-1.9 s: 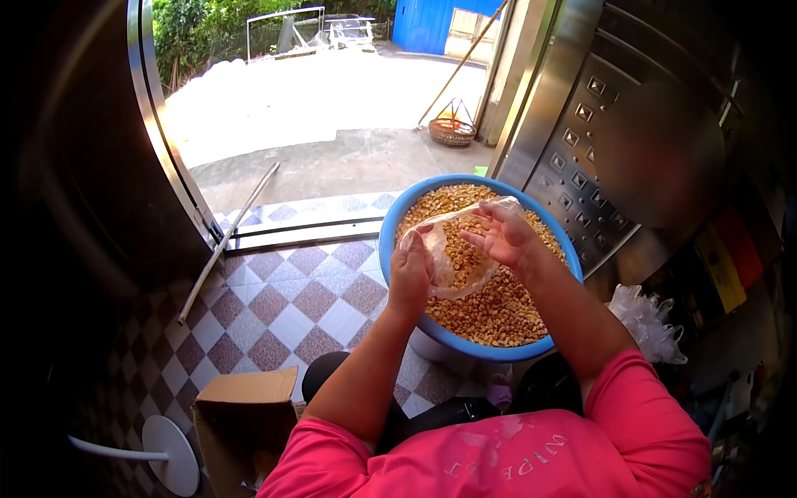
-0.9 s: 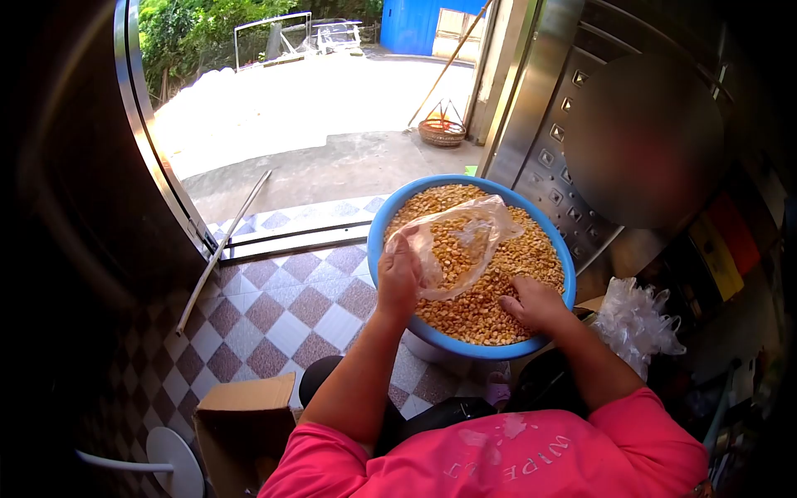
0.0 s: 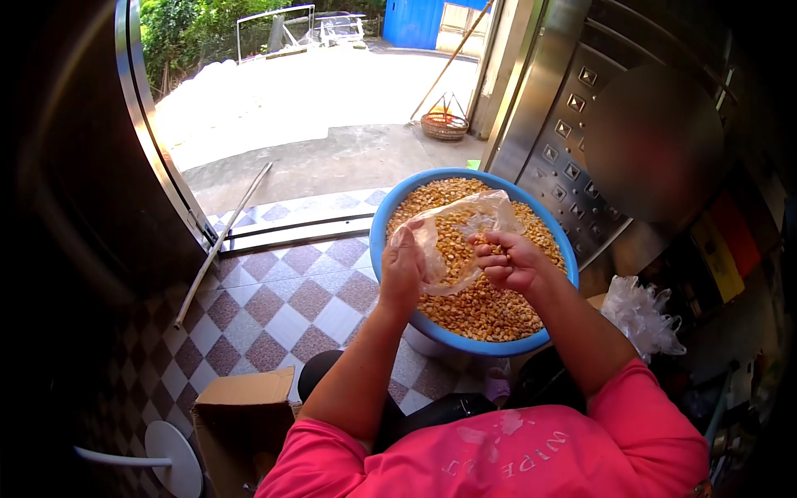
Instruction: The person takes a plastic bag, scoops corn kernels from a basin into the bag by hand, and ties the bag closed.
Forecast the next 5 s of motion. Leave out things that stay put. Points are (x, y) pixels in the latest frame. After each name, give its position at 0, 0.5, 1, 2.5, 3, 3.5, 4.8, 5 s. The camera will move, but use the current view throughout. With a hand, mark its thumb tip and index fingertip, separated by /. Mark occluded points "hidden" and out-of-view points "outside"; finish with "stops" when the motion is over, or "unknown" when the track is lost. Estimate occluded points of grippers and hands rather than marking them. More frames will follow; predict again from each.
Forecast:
right hand: (487, 233)/(476, 240) (488, 209)/(480, 207) (502, 278)/(504, 274) (477, 215)/(467, 221) (485, 199)/(476, 198) (510, 248)/(508, 246) (483, 234)/(473, 240) (470, 218)/(456, 224)

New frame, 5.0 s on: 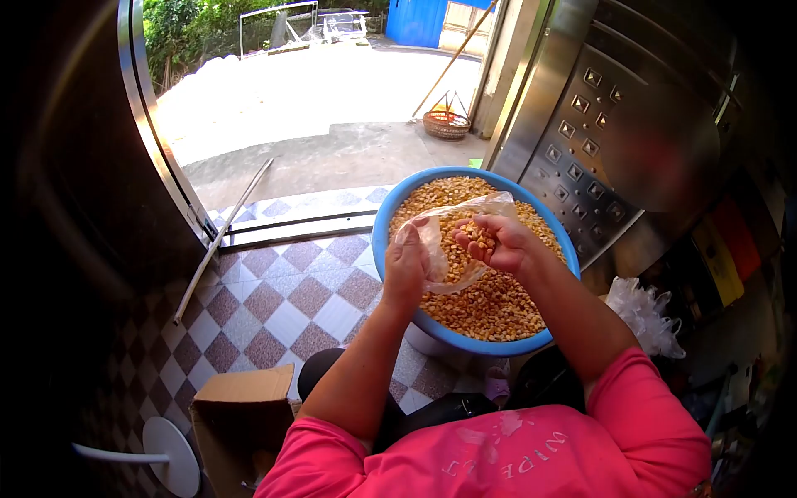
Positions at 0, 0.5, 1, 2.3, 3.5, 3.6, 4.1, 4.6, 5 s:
right hand: (475, 217)/(460, 223) (488, 200)/(477, 198) (511, 245)/(506, 247) (483, 213)/(473, 217) (487, 280)/(493, 263) (476, 286)/(485, 268) (497, 270)/(496, 275) (468, 213)/(461, 216) (477, 205)/(472, 199)

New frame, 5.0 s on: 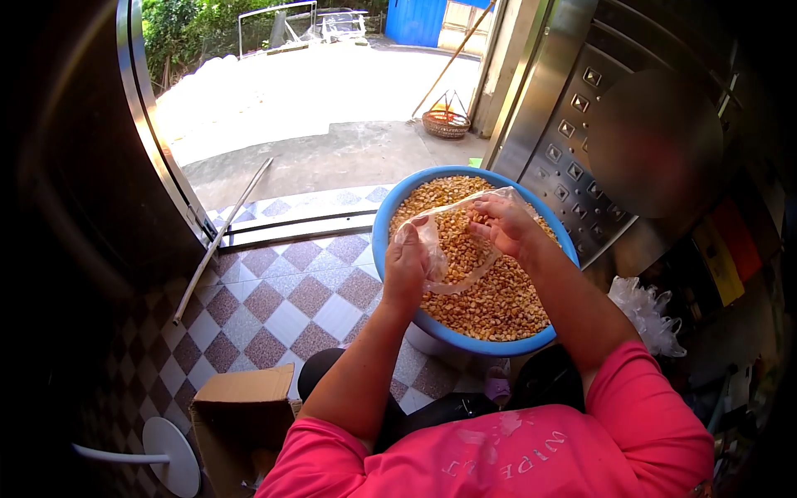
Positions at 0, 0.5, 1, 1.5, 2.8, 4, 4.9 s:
right hand: (477, 205)/(472, 199) (503, 257)/(500, 255) (493, 299)/(499, 284) (508, 260)/(501, 265) (517, 279)/(517, 275) (489, 229)/(474, 233) (511, 249)/(503, 245)

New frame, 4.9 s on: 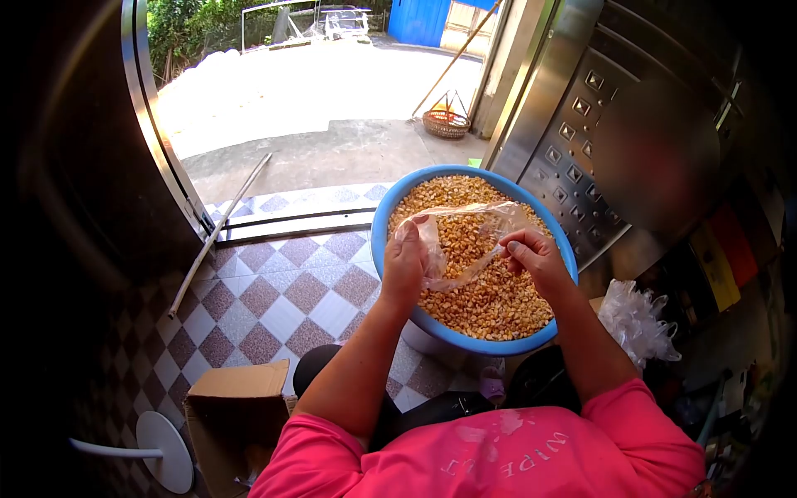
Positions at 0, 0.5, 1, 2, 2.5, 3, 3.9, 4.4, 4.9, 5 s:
right hand: (510, 249)/(502, 245) (490, 305)/(501, 294) (501, 286)/(503, 290) (490, 201)/(471, 201) (510, 258)/(502, 256) (485, 316)/(483, 291) (485, 227)/(471, 220) (488, 213)/(480, 201) (514, 289)/(512, 279) (517, 307)/(517, 287)

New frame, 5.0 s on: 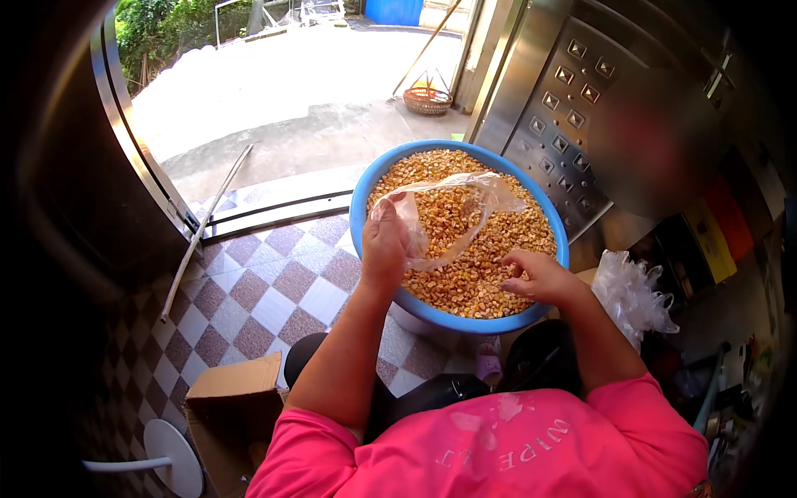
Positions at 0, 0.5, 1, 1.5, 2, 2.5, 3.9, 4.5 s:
clear plastic bag: (446, 219) (446, 219) (446, 219) (436, 219) (441, 215) (444, 218) (472, 167) (476, 182)
left hand: (386, 203)/(406, 198) (387, 201)/(406, 197) (387, 202)/(406, 197) (386, 202)/(406, 196) (387, 203)/(406, 197) (389, 201)/(410, 198) (401, 99)/(406, 118) (403, 123)/(395, 135)
right hand: (505, 284)/(505, 262) (477, 289)/(474, 268) (493, 242)/(480, 240) (464, 181)/(454, 179) (472, 194)/(464, 176) (504, 205)/(502, 191) (557, 96)/(555, 92) (545, 105)/(541, 97)

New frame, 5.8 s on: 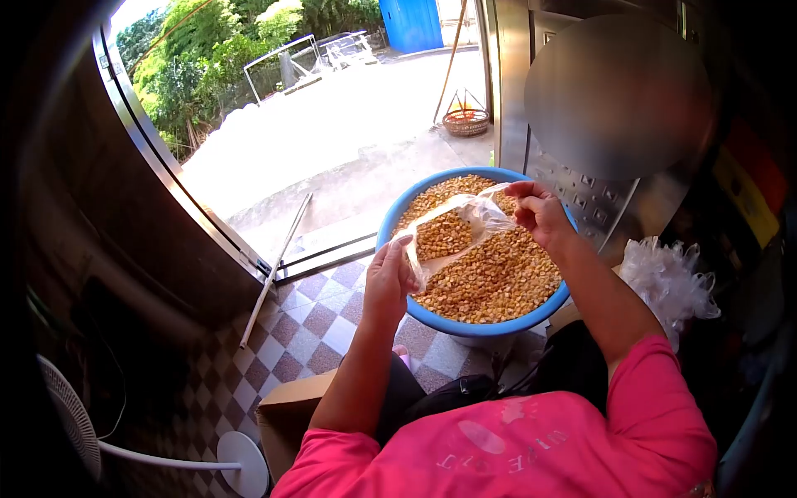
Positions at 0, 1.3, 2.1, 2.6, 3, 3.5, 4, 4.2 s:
clear plastic bag: (448, 233) (437, 234) (428, 216) (426, 216) (424, 223) (418, 224) (427, 230) (428, 230)
left hand: (395, 243)/(413, 239) (408, 259)/(405, 258) (384, 225)/(399, 223) (386, 230)/(399, 229) (396, 235)/(409, 231) (395, 241)/(409, 235) (391, 240)/(405, 233) (389, 239)/(403, 232)
right hand: (519, 203)/(512, 190) (531, 271)/(526, 266) (525, 255)/(522, 248) (515, 239)/(523, 238) (486, 248)/(490, 259) (449, 205)/(441, 211) (466, 200)/(466, 199) (460, 233)/(454, 231)

